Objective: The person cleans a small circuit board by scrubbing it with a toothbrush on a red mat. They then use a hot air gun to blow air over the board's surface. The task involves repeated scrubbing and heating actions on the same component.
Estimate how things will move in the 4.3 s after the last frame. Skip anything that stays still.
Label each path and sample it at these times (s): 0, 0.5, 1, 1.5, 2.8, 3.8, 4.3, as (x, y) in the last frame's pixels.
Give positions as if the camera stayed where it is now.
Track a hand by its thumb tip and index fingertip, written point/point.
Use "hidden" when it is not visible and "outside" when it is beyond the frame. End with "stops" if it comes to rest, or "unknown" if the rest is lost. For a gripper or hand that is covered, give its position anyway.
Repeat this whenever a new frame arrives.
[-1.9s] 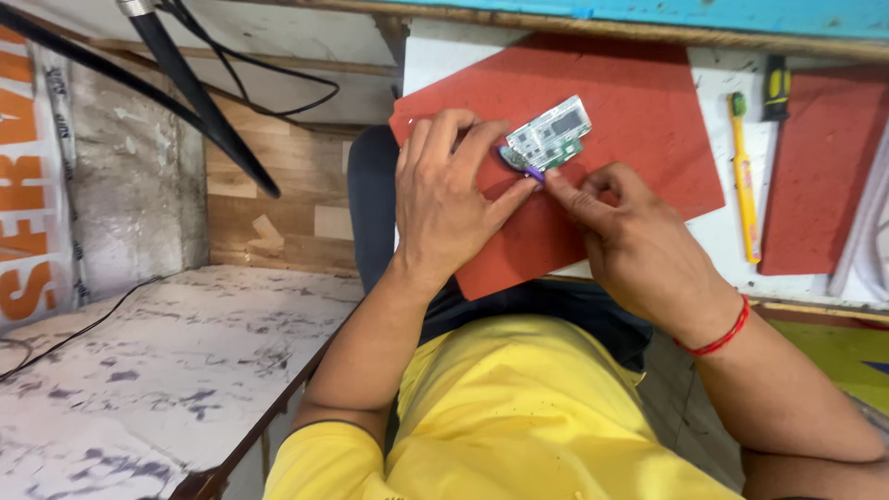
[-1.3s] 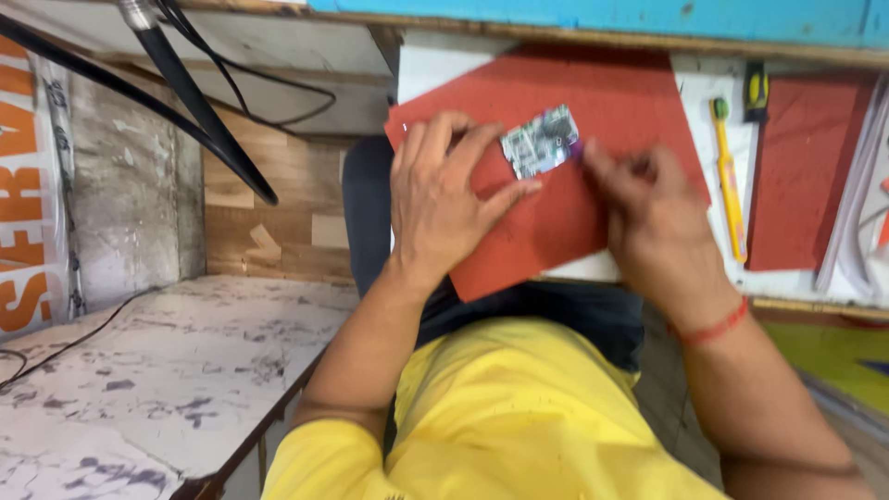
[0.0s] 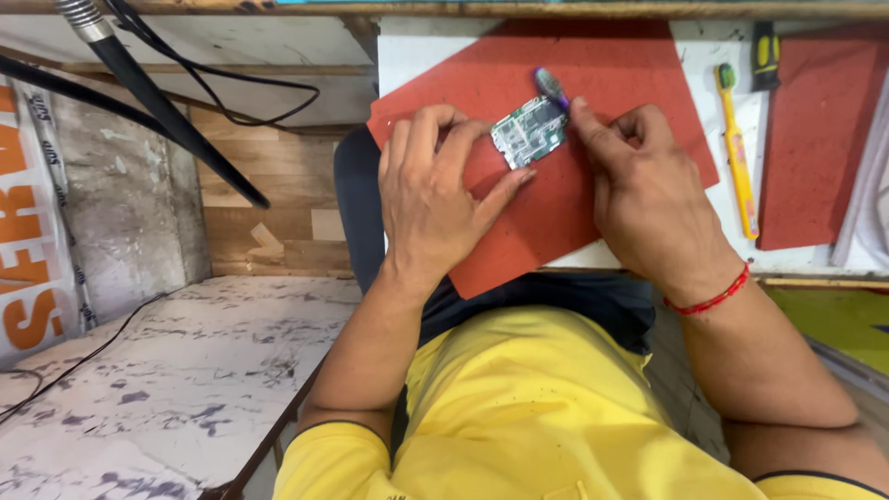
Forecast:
purple toothbrush: (564, 103) (572, 121) (548, 137) (531, 158) (525, 163) (534, 149) (548, 118)
left hand: (525, 177)/(484, 129) (531, 173)/(489, 123) (522, 176)/(485, 126) (526, 174)/(486, 111) (513, 182)/(490, 132) (518, 183)/(479, 138) (519, 189)/(474, 135)
right hand: (605, 154)/(572, 101) (624, 183)/(584, 122) (609, 182)/(556, 136) (610, 198)/(547, 163) (590, 221)/(540, 170) (584, 203)/(537, 154) (609, 169)/(562, 120)

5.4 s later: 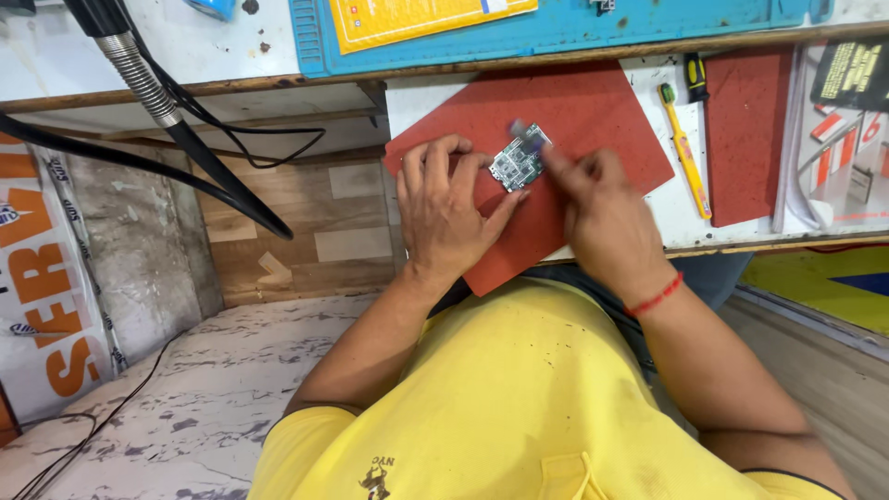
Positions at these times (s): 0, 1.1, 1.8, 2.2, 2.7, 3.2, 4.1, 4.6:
purple toothbrush: (538, 144) (532, 186) (549, 143) (533, 155) (535, 144) (540, 164) (523, 178) (551, 159)
left hand: (519, 197)/(486, 165) (519, 204)/(489, 153) (521, 199)/(488, 154) (518, 195)/(484, 147) (519, 198)/(487, 151) stops
right hand: (575, 195)/(548, 150) (592, 221)/(542, 183) (595, 187)/(558, 140) (585, 193)/(537, 156) (583, 186)/(544, 145) (583, 208)/(548, 161) (581, 224)/(535, 178) (596, 205)/(560, 149)

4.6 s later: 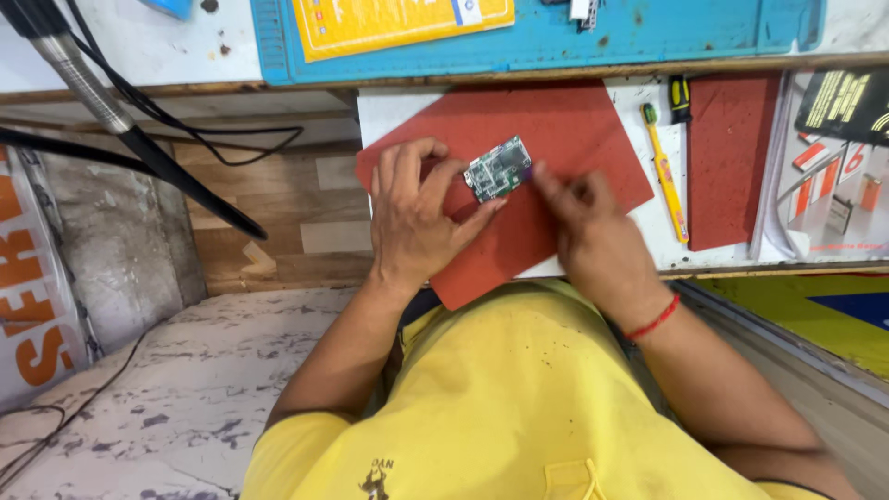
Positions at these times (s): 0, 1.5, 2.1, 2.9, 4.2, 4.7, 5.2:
purple toothbrush: (528, 172) (507, 166) (502, 185) (509, 173) (487, 170) (545, 166) (518, 186)
right hand: (572, 221)/(536, 163) (554, 210)/(512, 167) (557, 233)/(512, 185) (564, 216)/(517, 174) (547, 221)/(498, 175) (579, 215)/(549, 166) (566, 249)/(525, 189)

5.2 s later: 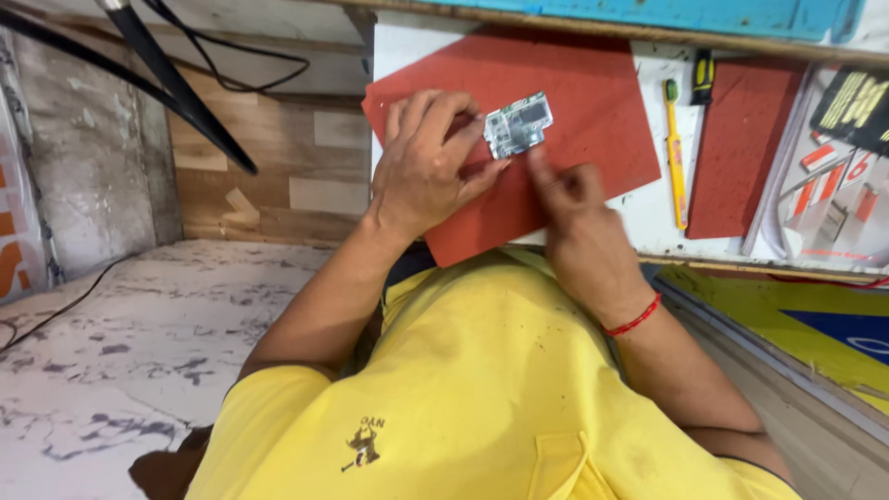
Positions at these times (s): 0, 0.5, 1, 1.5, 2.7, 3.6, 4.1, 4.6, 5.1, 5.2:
purple toothbrush: (529, 149) (546, 150) (526, 117) (511, 143) (515, 134) (508, 136) (551, 130) (559, 119) (541, 112) (530, 135)
left hand: (498, 170)/(482, 128) (502, 163)/(482, 124) (503, 163)/(481, 118) (500, 165)/(482, 113) (499, 165)/(479, 118) (499, 160)/(484, 102) (501, 161)/(487, 113) (497, 159)/(485, 111) stops
right hand: (567, 219)/(536, 152) (576, 212)/(551, 154) (564, 184)/(530, 125) (565, 202)/(520, 147) (562, 190)/(522, 139) (567, 192)/(522, 143) (605, 173)/(559, 128) (599, 175)/(566, 122) (582, 174)/(547, 119) (575, 189)/(537, 138)

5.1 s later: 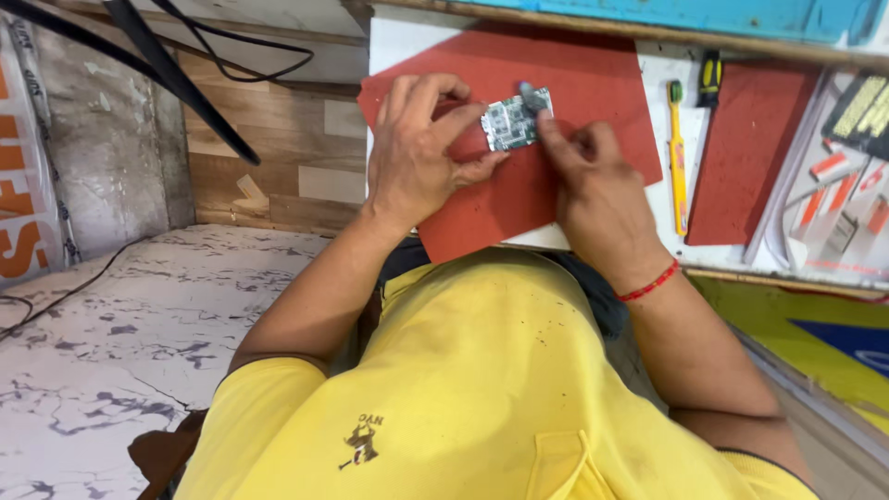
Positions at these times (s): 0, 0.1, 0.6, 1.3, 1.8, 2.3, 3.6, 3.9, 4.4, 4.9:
purple toothbrush: (538, 112) (526, 136) (551, 116) (543, 110) (539, 126) (546, 100) (518, 130) (521, 158) (505, 146) (525, 131)
right hand: (579, 175)/(543, 120) (572, 191)/(533, 140) (583, 177)/(555, 120) (571, 173)/(547, 113) (581, 174)/(546, 124) (583, 154)/(554, 97) (567, 191)/(525, 136) (561, 218)/(525, 161) (550, 208)/(513, 153) (567, 194)/(533, 135)

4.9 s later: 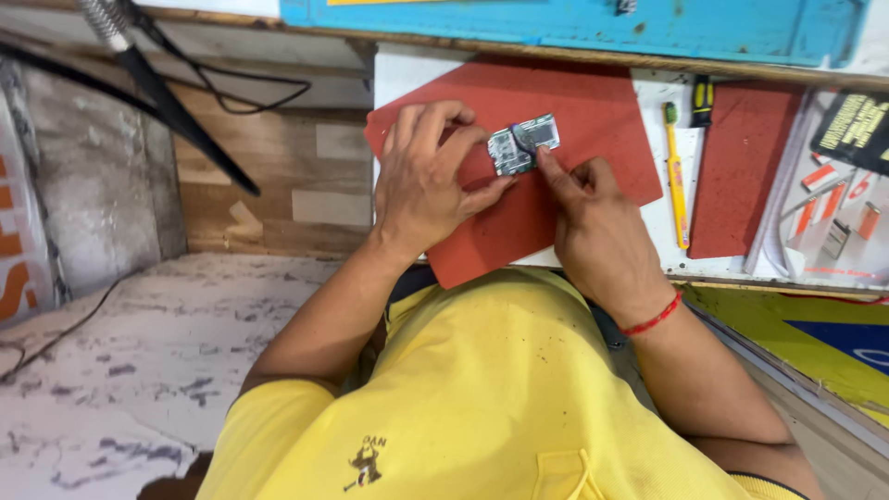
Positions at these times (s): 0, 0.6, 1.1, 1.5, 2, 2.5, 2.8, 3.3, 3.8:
purple toothbrush: (533, 150) (547, 129) (501, 139) (556, 116) (544, 161) (526, 167) (552, 139) (552, 125) (559, 121)
right hand: (576, 210)/(541, 153) (577, 192)/(551, 136) (553, 201)/(514, 149) (596, 181)/(563, 114) (573, 210)/(546, 163) (572, 210)/(531, 167) (591, 180)/(561, 144) (582, 191)/(561, 131) (589, 181)/(567, 126)

